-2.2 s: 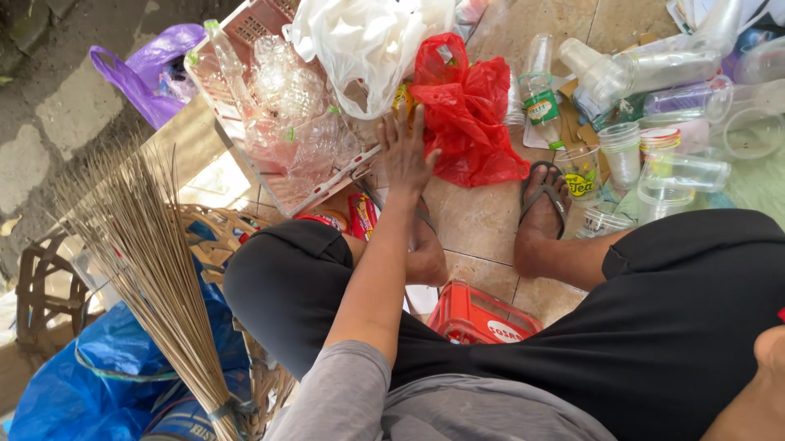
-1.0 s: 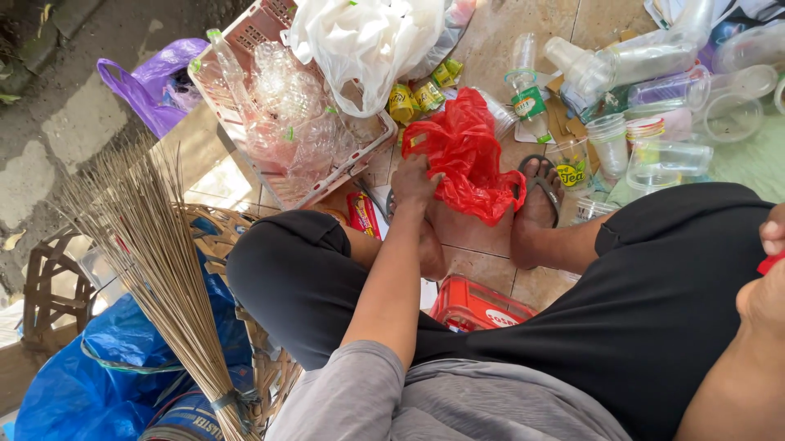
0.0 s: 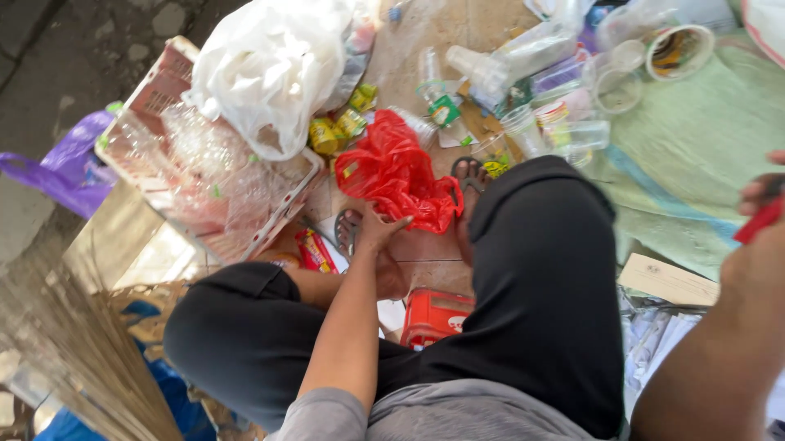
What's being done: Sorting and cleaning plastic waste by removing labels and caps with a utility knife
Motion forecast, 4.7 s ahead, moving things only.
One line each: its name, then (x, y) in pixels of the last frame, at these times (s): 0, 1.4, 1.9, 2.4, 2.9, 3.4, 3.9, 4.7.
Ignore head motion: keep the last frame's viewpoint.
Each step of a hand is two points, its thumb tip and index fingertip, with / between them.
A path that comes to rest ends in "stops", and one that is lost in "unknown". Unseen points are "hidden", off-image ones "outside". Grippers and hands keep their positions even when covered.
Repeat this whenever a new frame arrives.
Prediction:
clear plastic bottle with green neck ring: (444, 111) (444, 111) (444, 111) (436, 104) (322, 181) (130, 161) (3, 163) (77, 126)
green bottle cap: (466, 141) hidden hidden (458, 90) (292, 185) (216, 115) hidden hidden
green bottle label: (443, 111) (443, 111) (443, 111) (422, 111) (312, 197) (143, 172) (18, 165) (86, 123)
red utility knife: (759, 220) (467, 117) (457, 114) (497, 79) (355, 134) (277, 81) (249, 85) (216, 25)
left hand: (408, 221)/(378, 202) (404, 223)/(391, 198) (411, 205)/(392, 182) (458, 143)/(396, 89) (337, 231)/(308, 172) (97, 196)/(135, 159) outside (38, 151)/(39, 130)
right hand: outside/(779, 161) (464, 134)/(485, 86) (465, 131)/(474, 66) (481, 100)/(492, 75) (347, 165)/(334, 135) (269, 113)/(256, 80) (250, 101)/(251, 90) (215, 44)/(212, 30)

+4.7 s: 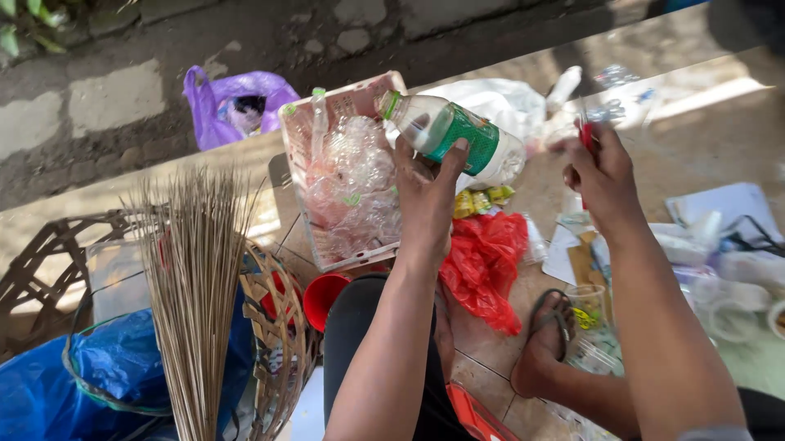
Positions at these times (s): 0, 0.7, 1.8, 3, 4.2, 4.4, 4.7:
clear plastic bottle with green neck ring: (455, 136) (699, 234) (722, 283) (704, 282) (737, 318) (749, 291) (763, 303)
green bottle label: (465, 140) (715, 272) (745, 309) (734, 311) outside (775, 333) outside
red utility knife: (587, 135) outside (784, 369) outside outside outside outside
left hand: (459, 151)/(427, 120) (700, 292)/(705, 198) (765, 299)/(759, 239) (716, 275)/(712, 236) (765, 282)/(784, 276) (735, 276)/(752, 259) (755, 312)/(750, 274)
right hand: (573, 144)/(574, 132) outside outside/(777, 388) outside outside outside outside

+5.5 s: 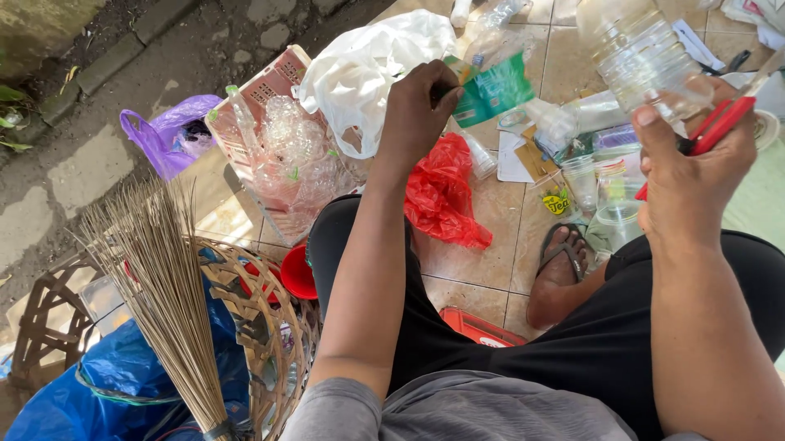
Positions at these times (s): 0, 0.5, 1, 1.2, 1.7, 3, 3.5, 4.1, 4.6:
clear plastic bottle with green neck ring: (640, 51) (662, 39) (655, 50) (630, 48) (536, 102) (478, 212) (479, 218) (485, 222) (466, 219)
green bottle label: (493, 89) (419, 106) (426, 119) (427, 110) stops
red utility knife: (718, 125) (732, 123) (718, 140) (713, 105) (612, 136) (503, 222) (503, 225) (509, 229) (485, 214)
left hand: (461, 96)/(454, 92) (406, 115)/(409, 111) (408, 124)/(412, 119) (418, 120)/(414, 102) (498, 118)/(508, 82) (466, 222)/(469, 199) (462, 223)/(469, 209) (471, 227)/(477, 211) (456, 232)/(456, 203)
right hand: (642, 112)/(695, 82) (676, 105)/(697, 94) (685, 111)/(696, 90) (648, 110)/(698, 64) (559, 156)/(586, 112) (510, 230)/(519, 227) (513, 230)/(518, 229) (515, 229)/(523, 237) (488, 213)/(502, 220)

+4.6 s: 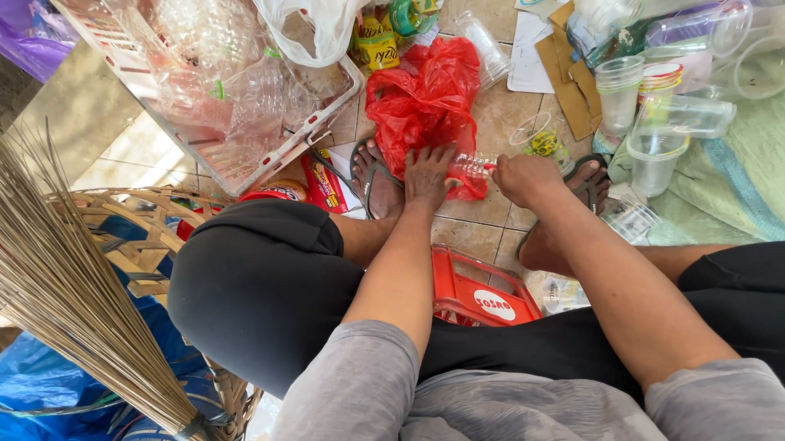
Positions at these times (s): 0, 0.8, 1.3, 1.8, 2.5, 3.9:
clear plastic bottle with green neck ring: (466, 165) (472, 168) (474, 172) (475, 175) (474, 180) (462, 188)
red utility knife: (493, 167) (501, 172) (513, 167) (517, 170) (512, 176) hidden
left hand: (454, 181)/(453, 145) (452, 176)/(458, 150) (460, 182)/(464, 154) (458, 179)/(469, 153) (457, 180)/(471, 157) (452, 185)/(466, 183)
right hand: (498, 169)/(513, 173) (510, 174)/(525, 181) (519, 166)/(538, 176) (528, 178)/(537, 181) (520, 173)/(528, 178) outside

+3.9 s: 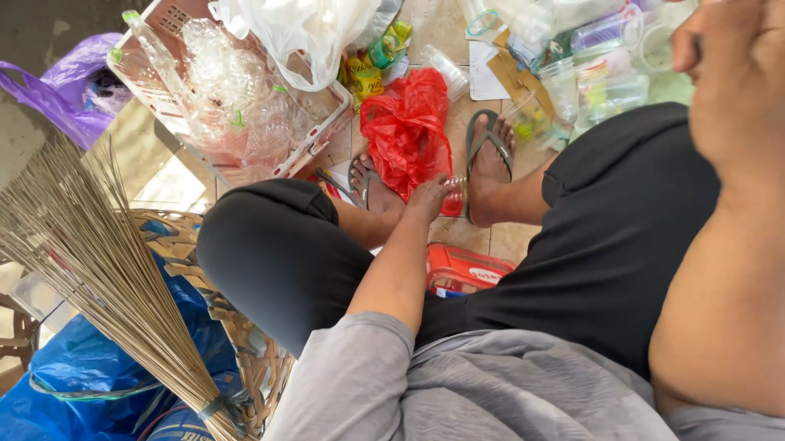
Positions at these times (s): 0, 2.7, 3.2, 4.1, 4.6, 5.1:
clear plastic bottle with green neck ring: (451, 195) hidden hidden (458, 214) (458, 195) (466, 197)
red utility knife: hidden hidden (719, 80) (713, 60) hidden hidden
left hand: (442, 193)/(454, 190) (263, 132)/(179, 81) (285, 117)/(224, 73) (451, 173)/(437, 126) (457, 201)/(438, 173) (462, 205)/(450, 180)

